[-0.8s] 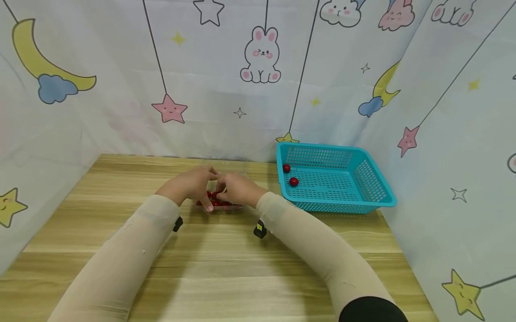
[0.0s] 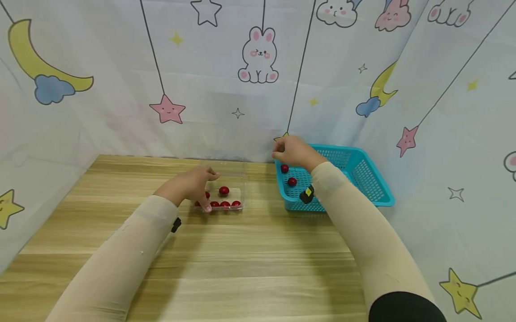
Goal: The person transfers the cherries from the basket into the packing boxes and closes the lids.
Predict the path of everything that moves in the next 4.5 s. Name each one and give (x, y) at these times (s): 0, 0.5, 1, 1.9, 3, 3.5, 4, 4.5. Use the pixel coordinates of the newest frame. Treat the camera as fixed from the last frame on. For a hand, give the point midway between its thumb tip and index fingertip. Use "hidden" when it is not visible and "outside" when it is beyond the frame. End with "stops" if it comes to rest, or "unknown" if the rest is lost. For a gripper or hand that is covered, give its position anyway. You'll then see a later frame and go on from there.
red cherry: (292, 182) (292, 182) (292, 182) (293, 179) (259, 155) (220, 192) (215, 193) (214, 192)
right hand: (267, 157) (285, 161) (283, 173) (285, 176) (253, 158) (216, 194) (214, 193) (246, 164)

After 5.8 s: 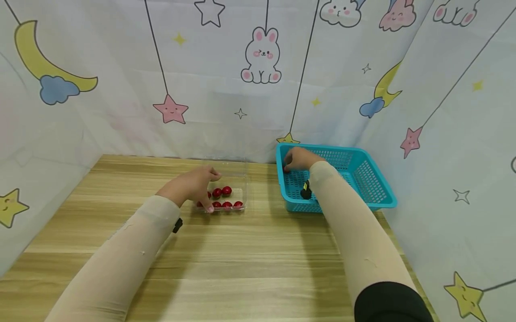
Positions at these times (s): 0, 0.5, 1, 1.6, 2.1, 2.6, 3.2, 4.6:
red cherry: (286, 168) (286, 167) (287, 166) (269, 153) (232, 187) (230, 196) stops
left hand: (216, 191) (216, 191) (216, 192) (216, 192) (215, 191) (216, 190) (211, 176) (195, 167)
right hand: (279, 166) (277, 174) (279, 167) (263, 156) (229, 189) (225, 195) (239, 167) (242, 172)

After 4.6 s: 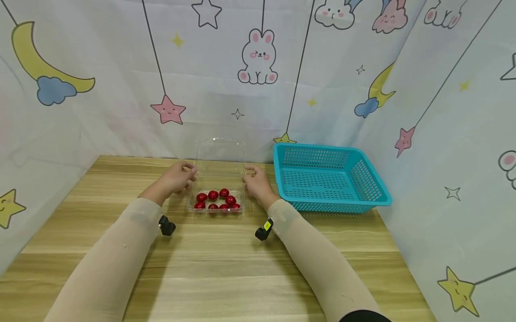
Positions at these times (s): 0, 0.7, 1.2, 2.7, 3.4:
left hand: (193, 167) (185, 158) (190, 168) (191, 180) (192, 181)
right hand: (240, 172) (239, 173) (241, 169) (240, 182) (239, 183)

